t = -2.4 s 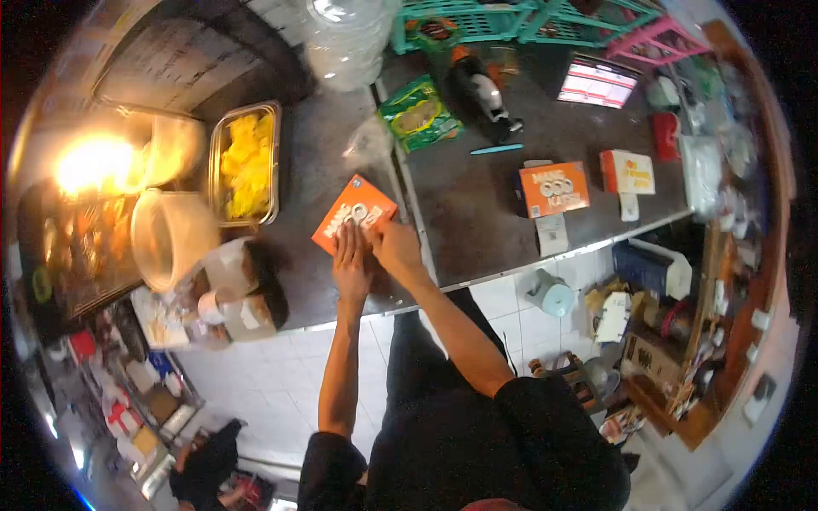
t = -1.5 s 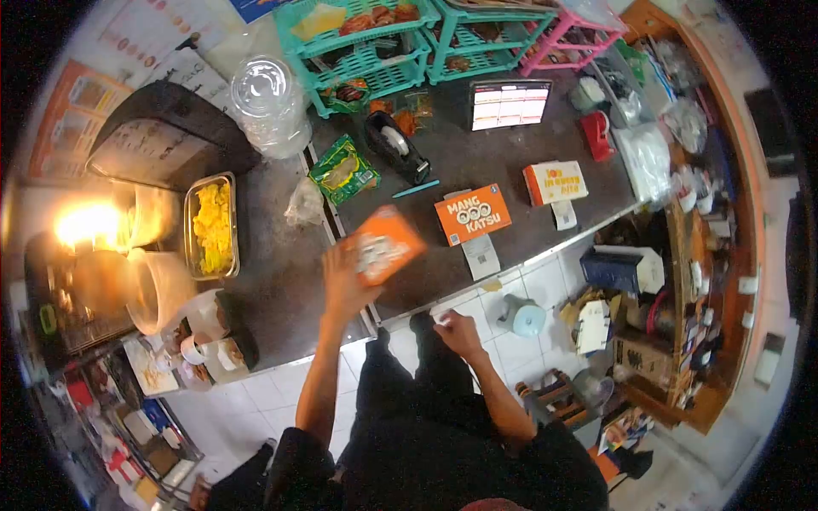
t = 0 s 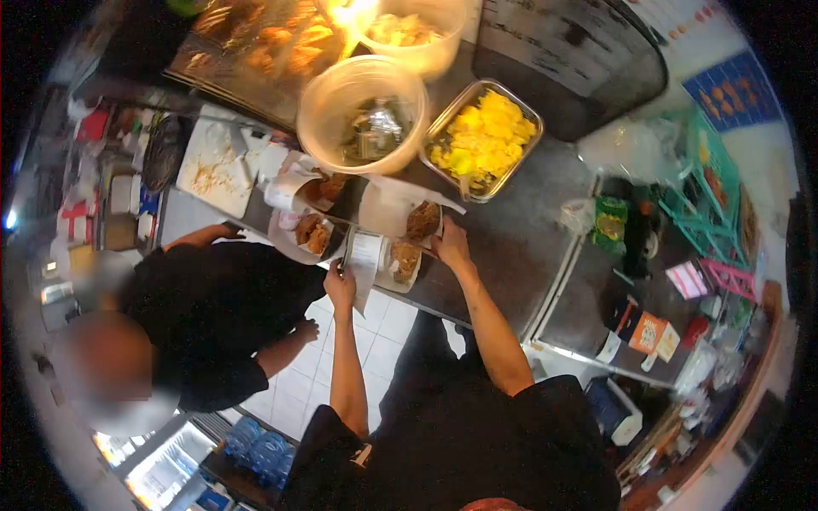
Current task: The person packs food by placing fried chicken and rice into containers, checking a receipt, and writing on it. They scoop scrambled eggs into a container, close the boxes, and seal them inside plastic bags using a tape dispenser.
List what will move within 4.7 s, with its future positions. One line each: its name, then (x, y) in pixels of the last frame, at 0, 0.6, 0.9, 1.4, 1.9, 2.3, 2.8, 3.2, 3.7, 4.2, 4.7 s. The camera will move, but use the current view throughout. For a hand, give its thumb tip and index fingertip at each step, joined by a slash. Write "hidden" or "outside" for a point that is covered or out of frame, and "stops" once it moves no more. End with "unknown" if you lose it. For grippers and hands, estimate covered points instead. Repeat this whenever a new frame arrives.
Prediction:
open takeaway box with dark fried chicken: (406, 215) (562, 255) stops
open takeaway box with golden fried chicken: (396, 263) (542, 314) stops
long printed receipt: (363, 266) (494, 345) (583, 347) (593, 366) (568, 294) (601, 383) (604, 430) (608, 435) (639, 418) (638, 401) (637, 386)
white box with yellow lettering: (667, 342) (667, 342) (667, 342) (667, 342) (667, 342) (667, 342) (667, 342) (667, 342) (667, 342) (669, 341) (674, 371)
printed receipt with QR code: (650, 359) (650, 359) (650, 359) (650, 359) (650, 359) (650, 359) (650, 359) (650, 359) (650, 359) (650, 359) (669, 352)
left hand: (351, 265)/(344, 260) (492, 338)/(481, 312) (570, 355)/(567, 333) (606, 353)/(627, 323) (565, 259)/(592, 252) (610, 366)/(613, 358) (611, 426)/(614, 420) (612, 433)/(612, 429) (645, 412)/(649, 408) (648, 371)/(649, 364) (649, 378)/(649, 374)
right hand: (437, 237)/(444, 222) (594, 286)/(599, 276) (578, 372)/(580, 359) (575, 392)/(568, 386) (547, 363)/(538, 351) (589, 420)/(585, 405) (573, 468)/(572, 465) (599, 467)/(602, 459) (628, 445)/(628, 440) (670, 356)/(687, 336) (674, 382)/(686, 361)

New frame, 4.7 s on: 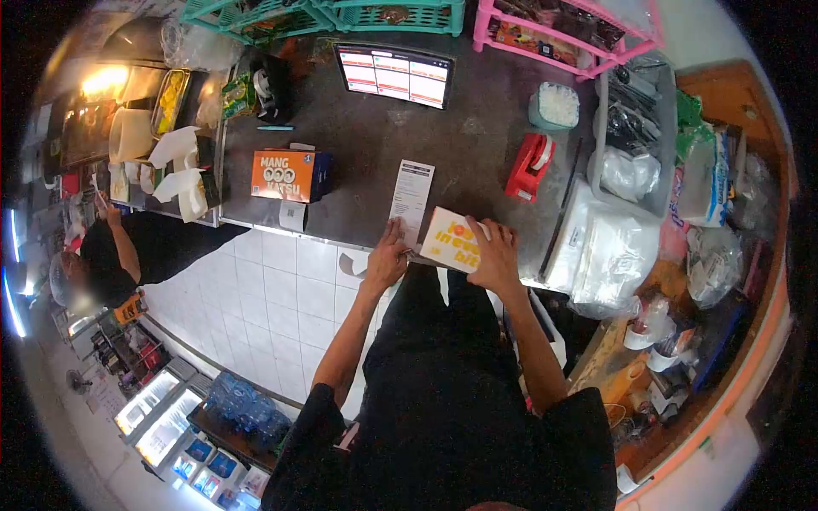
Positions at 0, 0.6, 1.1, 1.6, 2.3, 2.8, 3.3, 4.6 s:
long printed receipt: (351, 264) (380, 259) (396, 243) (415, 273) (428, 274) (430, 275) (425, 272) (154, 213)
white box with yellow lettering: (455, 240) (422, 203) (419, 202) (409, 199) (449, 239) (460, 246) (452, 239) (417, 191)
printed receipt with QR code: (410, 202) (401, 223) (401, 223) (395, 230) (410, 204) (411, 206) (409, 204) (404, 229)
left hand: (401, 255)/(406, 250) (371, 259)/(374, 254) (387, 245)/(389, 221) (401, 270)/(405, 266) (403, 268)/(410, 259) (403, 271)/(410, 266) (408, 268)/(418, 261) (140, 210)/(134, 207)
right hand: (471, 266)/(469, 216) (445, 226)/(462, 199) (455, 223)/(464, 212) (427, 223)/(416, 175) (459, 267)/(462, 218) (467, 275)/(477, 226) (460, 268)/(468, 218) (163, 213)/(168, 213)

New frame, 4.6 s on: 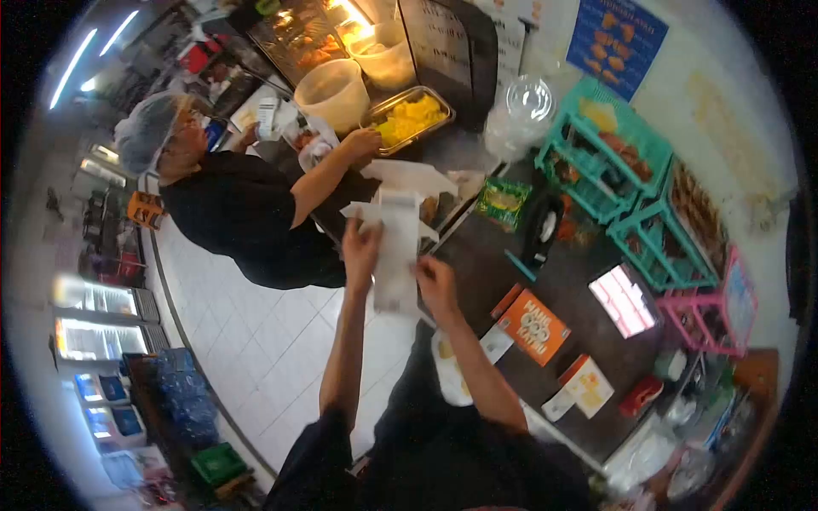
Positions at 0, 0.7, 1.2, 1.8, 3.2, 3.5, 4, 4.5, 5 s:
long printed receipt: (397, 252) (386, 216) hidden hidden hidden hidden hidden hidden hidden
clear plastic carrier bag: hidden hidden (644, 464) (650, 462) (676, 507) outside (677, 501) (658, 477) (644, 478)
spare clear plastic bag: hidden hidden hidden (645, 457) (637, 470) (659, 429) stops
left hand: (381, 228)/(364, 209) (394, 219)/(390, 191) (603, 438)/(611, 426) (628, 502)/(634, 501) (669, 448)/(670, 448) (671, 490)/(668, 486) (667, 496)/(668, 492) (651, 463)/(646, 466) (638, 452)/(636, 453)
right hand: (416, 266)/(415, 269) (511, 397)/(518, 391) (634, 488)/(632, 487) (633, 484)/(634, 482) outside outside outside (650, 500)/(655, 496) (660, 481)/(654, 481)

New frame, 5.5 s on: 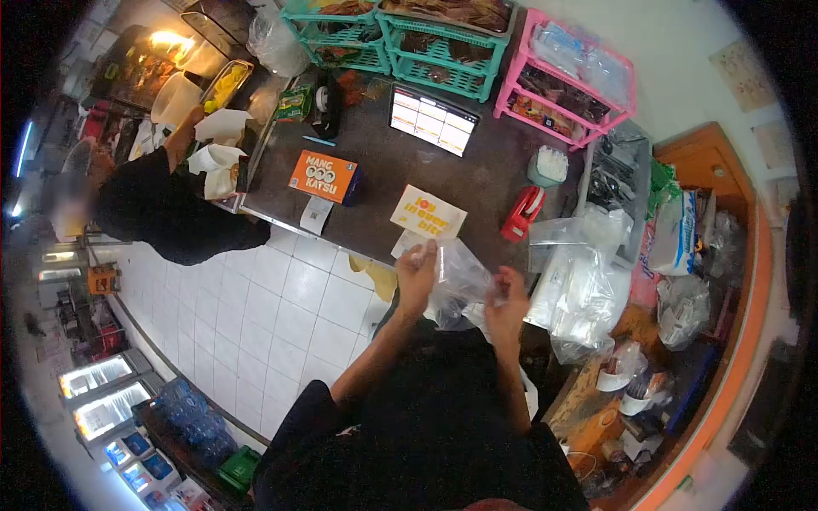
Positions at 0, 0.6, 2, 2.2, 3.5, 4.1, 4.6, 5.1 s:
white box with yellow lettering: (428, 215) (428, 215) (428, 215) (428, 215) (434, 208) (500, 257) (419, 253) (414, 244)
clear plastic carrier bag: (456, 281) (399, 262) (317, 253) (312, 248) (348, 262) (440, 239) (422, 245) (414, 230)
left hand: (437, 247)/(437, 257) (394, 248)/(408, 248) (304, 293)/(301, 276) (302, 283)/(301, 271) (323, 255)/(331, 250) (409, 227)/(415, 235) (391, 261)/(393, 252) (397, 249)/(380, 230)
right hand: (491, 295)/(505, 268) (439, 249)/(438, 246) (392, 147)/(407, 121) (348, 196)/(351, 157) (429, 231)/(439, 185) (507, 288)/(517, 220) (422, 271)/(414, 243) (405, 255)/(412, 226)

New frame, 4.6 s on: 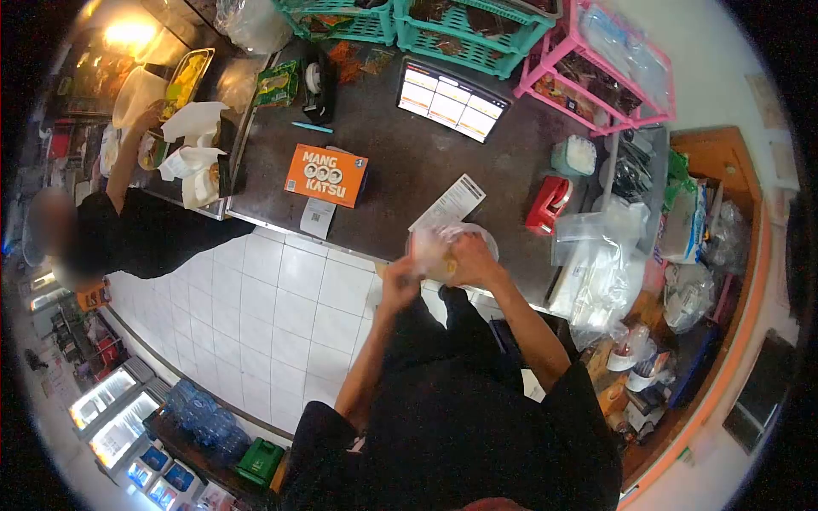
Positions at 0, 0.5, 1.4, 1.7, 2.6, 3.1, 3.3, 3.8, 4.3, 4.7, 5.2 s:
white box with yellow lettering: (441, 253) (435, 244) (447, 235) (443, 239) (512, 242) stops
clear plastic carrier bag: (450, 252) (447, 241) (462, 245) (447, 241) (541, 252) (534, 249) (529, 249) (534, 255) (536, 258) (530, 261) (514, 248)
spare clear plastic bag: (601, 243) (601, 243) (601, 243) (601, 243) (601, 243) (596, 241) (599, 252) (601, 284) stops
clear disposable plastic glove: hidden hidden hidden hidden (630, 215) (630, 215) (630, 215) (623, 215) (642, 230) (662, 247) (458, 231)
left hand: (417, 271)/(418, 260) (434, 270)/(413, 250) (413, 271)/(410, 256) (384, 278)/(384, 273) (482, 261)/(483, 234) (501, 272)/(484, 248) (496, 272)/(482, 249) (503, 281)/(490, 262) (495, 283)/(491, 268) (488, 283)/(476, 260) (509, 272)/(505, 252)
right hand: (452, 281)/(441, 249) (433, 265)/(439, 231) (464, 253)/(456, 246) (436, 248)/(428, 221) (545, 308)/(533, 290) (639, 256)/(653, 254) (640, 265)/(645, 264) (640, 224)/(642, 227) (674, 242)/(675, 234) (684, 251)/(688, 247) (453, 252)/(448, 241)

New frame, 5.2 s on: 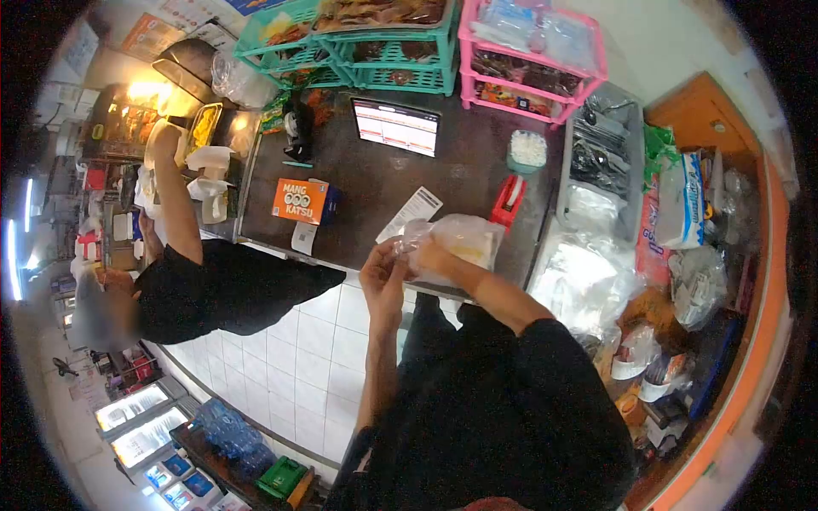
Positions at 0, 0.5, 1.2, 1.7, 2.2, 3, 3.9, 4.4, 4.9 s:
white box with yellow lettering: (465, 243) (465, 243) (447, 239) (445, 240) (444, 270) (446, 293) (458, 259) (449, 253) (452, 247)
clear plastic carrier bag: (450, 245) (432, 239) (449, 234) (450, 253) (429, 281) (391, 273) (447, 234) (451, 243) (448, 234)
white zip tie: hidden hidden hidden hidden hidden hidden hidden (528, 146) (487, 197)
left hand: (399, 255)/(396, 239) (391, 253)/(389, 235) (457, 260)/(458, 236) (466, 265)/(469, 256) (438, 281)/(424, 269) (358, 260)/(363, 293) (442, 242)/(438, 234) (452, 249)/(451, 239) (456, 233)/(461, 222)
right hand: (412, 259)/(409, 249) (420, 262)/(412, 239) (452, 253)/(462, 228) (453, 281)/(452, 265) (465, 268)/(454, 255) (439, 352)/(477, 273) (477, 290)/(492, 260) (527, 155)/(527, 150) (511, 197)/(514, 193)

